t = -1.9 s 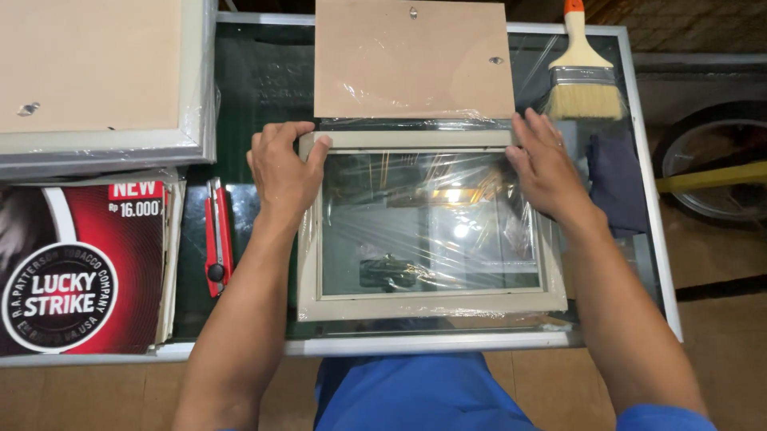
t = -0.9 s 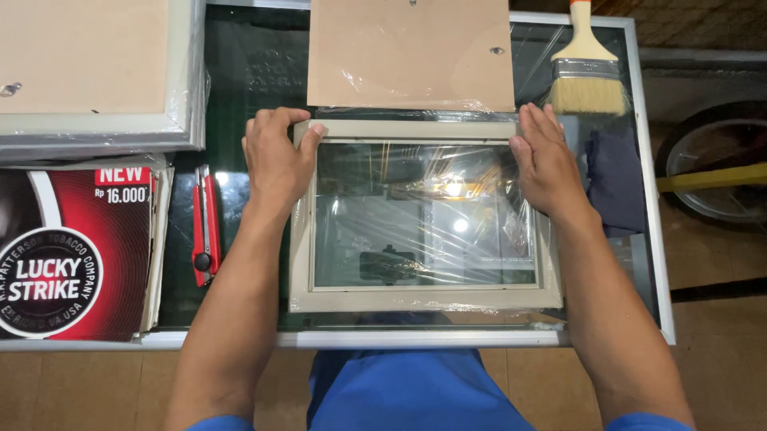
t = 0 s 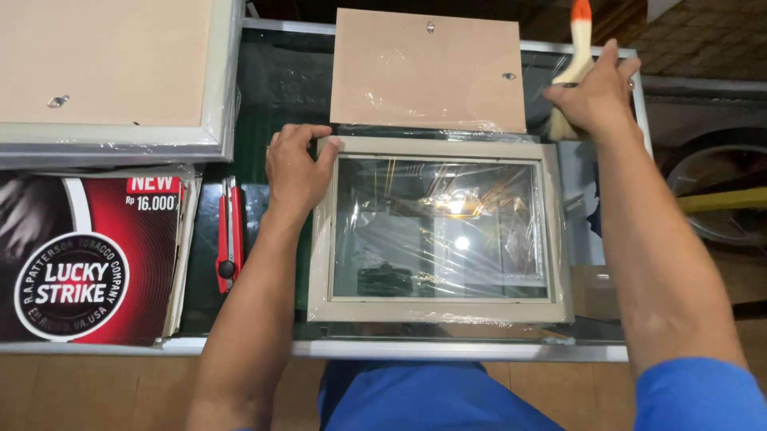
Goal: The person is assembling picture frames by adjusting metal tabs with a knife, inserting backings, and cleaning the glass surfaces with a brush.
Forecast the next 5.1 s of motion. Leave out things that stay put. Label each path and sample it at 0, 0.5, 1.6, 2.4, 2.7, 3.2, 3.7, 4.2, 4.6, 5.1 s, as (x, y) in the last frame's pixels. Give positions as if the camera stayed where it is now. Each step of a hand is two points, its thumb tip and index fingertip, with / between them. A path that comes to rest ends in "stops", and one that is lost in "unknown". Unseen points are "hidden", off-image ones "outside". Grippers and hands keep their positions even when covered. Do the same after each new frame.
wide paintbrush with orange-tipped handle: (575, 72) (374, 165) (471, 215) (421, 269) (630, 269) (549, 174) (483, 233) (433, 254) (425, 120) (377, 334)
right hand: (552, 95)/(618, 45) (354, 219)/(368, 150) (444, 254)/(467, 205) (396, 310)/(410, 256) (610, 303)/(620, 259) (549, 190)/(535, 167) (484, 256)/(489, 253) (447, 268)/(452, 269) (419, 135)/(421, 113) (410, 352)/(361, 331)

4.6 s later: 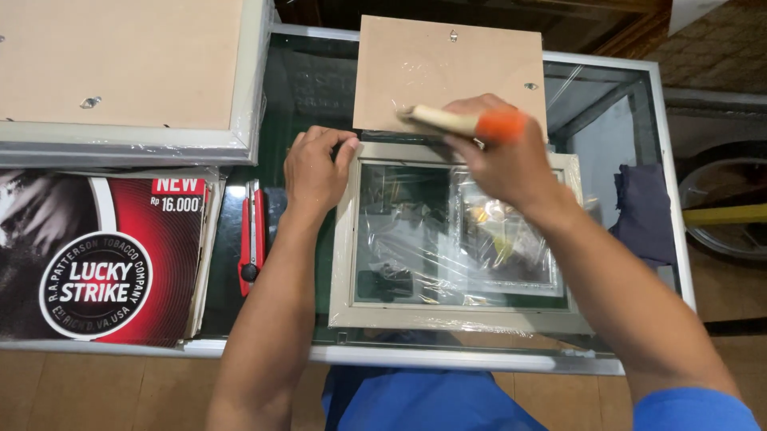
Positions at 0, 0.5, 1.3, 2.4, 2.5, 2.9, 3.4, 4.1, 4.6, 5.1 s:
wide paintbrush with orange-tipped handle: (446, 123) (398, 338) (405, 351) (455, 203) (450, 252) (491, 217) (533, 317) (587, 294) (587, 315) (562, 201)
left hand: (351, 142)/(353, 138) (338, 141)/(344, 129) (343, 141)/(347, 139) (364, 151)/(352, 140) (363, 152)/(351, 140) (363, 151)/(348, 139) (362, 150)/(349, 137) (362, 151)/(347, 139) (359, 151)/(345, 141) (343, 140)/(343, 143)
right hand: (437, 138)/(440, 116) (427, 356)/(380, 334) (418, 371)/(383, 350) (453, 216)/(441, 196) (450, 269)/(437, 252) (486, 222)/(472, 207) (530, 337)/(497, 319) (602, 313)/(560, 302) (571, 328)/(549, 308) (539, 200)/(535, 176)

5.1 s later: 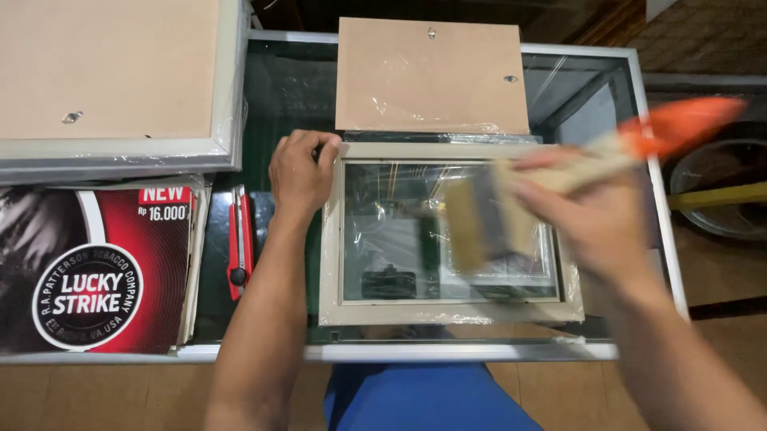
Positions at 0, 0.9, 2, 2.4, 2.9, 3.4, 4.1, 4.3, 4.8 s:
wide paintbrush with orange-tipped handle: (545, 192) (449, 185) (504, 263) (524, 234) (607, 241) (414, 219) (393, 201) (528, 202) (392, 173)
right hand: (523, 192)/(518, 169) (442, 183)/(445, 163) (492, 255)/(485, 238) (502, 228)/(504, 206) (603, 237)/(601, 211) (416, 223)/(408, 192) (526, 177)/(529, 148) (590, 200)/(589, 175) (381, 175)/(382, 146)

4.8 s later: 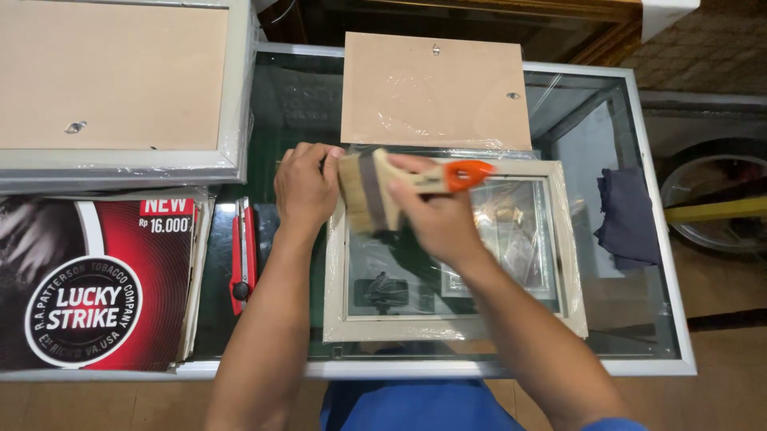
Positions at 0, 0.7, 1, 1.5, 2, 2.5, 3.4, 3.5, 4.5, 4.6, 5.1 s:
wide paintbrush with orange-tipped handle: (395, 187) (587, 288) (553, 196) (487, 257) (454, 312) (430, 246) (403, 336) (395, 279) (420, 201) (409, 201) (605, 200)
left hand: (335, 151)/(336, 159) (347, 159)/(338, 157) (350, 160)/(340, 157) (350, 160)/(341, 157) (349, 159)/(338, 157) (350, 159)/(342, 158) (329, 154)/(333, 149) (328, 154)/(333, 147) (327, 147)/(334, 155) (332, 148)/(334, 155) (345, 162)/(338, 161)
right hand: (385, 188)/(386, 160) (601, 304)/(576, 272) (561, 199)/(544, 186) (503, 272)/(481, 261) (475, 326)/(479, 326) (442, 262)/(439, 267) (415, 352)/(398, 344) (401, 294)/(389, 287) (413, 199)/(418, 176) (393, 214)/(400, 177) (601, 203)/(596, 171)

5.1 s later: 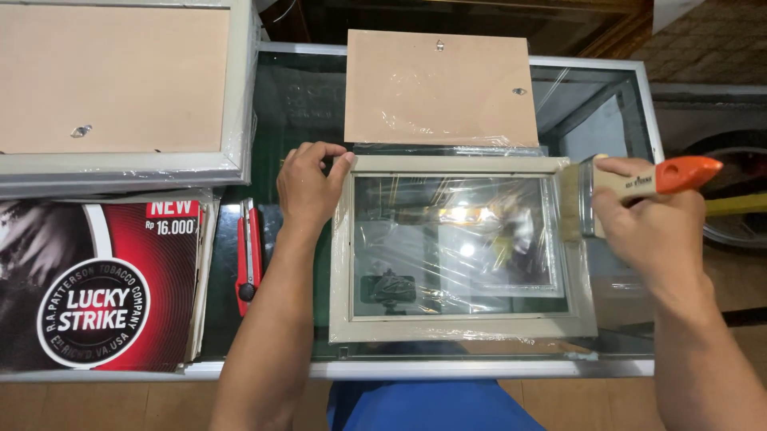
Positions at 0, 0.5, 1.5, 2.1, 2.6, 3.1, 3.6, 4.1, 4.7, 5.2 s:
wide paintbrush with orange-tipped handle: (614, 194) (433, 183) (567, 245) (475, 289) (572, 324) (546, 211) (493, 150) (454, 214) (422, 203) (387, 291)
left hand: (348, 159)/(341, 159) (347, 158)/(339, 155) (345, 159)/(337, 157) (347, 159)/(339, 157) (345, 160)/(337, 157) (346, 158)/(338, 157) (347, 158)/(338, 157) (348, 159)/(340, 156) (349, 159)/(341, 156) (333, 152)/(334, 146)
right hand: (609, 197)/(604, 165) (430, 192)/(423, 168) (563, 255)/(559, 225) (470, 297)/(455, 270) (584, 347)/(549, 321) (554, 234)/(539, 196) (502, 172)/(488, 142) (464, 218)/(457, 208) (431, 209)/(419, 196) (385, 305)/(364, 293)

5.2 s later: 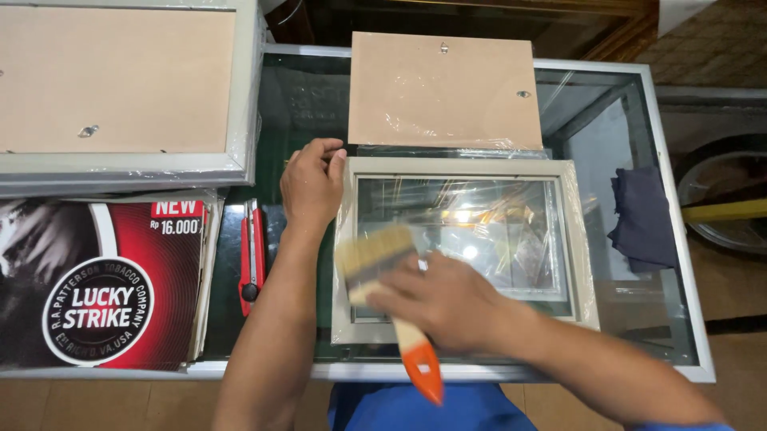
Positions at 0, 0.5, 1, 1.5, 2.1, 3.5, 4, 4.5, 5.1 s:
wide paintbrush with orange-tipped handle: (391, 293) (432, 248) (389, 205) (462, 186) (409, 185) (425, 266) (438, 285) (385, 278) (443, 294)
left hand: (339, 155)/(339, 149) (395, 206)/(413, 172) (399, 225)/(398, 180) (478, 203)/(475, 158) (428, 174)/(427, 164) (448, 278)/(460, 253) (442, 296)/(459, 273) (383, 294)/(394, 279) (453, 314)/(448, 293)
right hand: (389, 307)/(368, 295) (432, 258)/(444, 250) (522, 173)/(522, 149) (584, 137)/(555, 141) (586, 135)/(556, 146) (577, 136)/(554, 147) stops

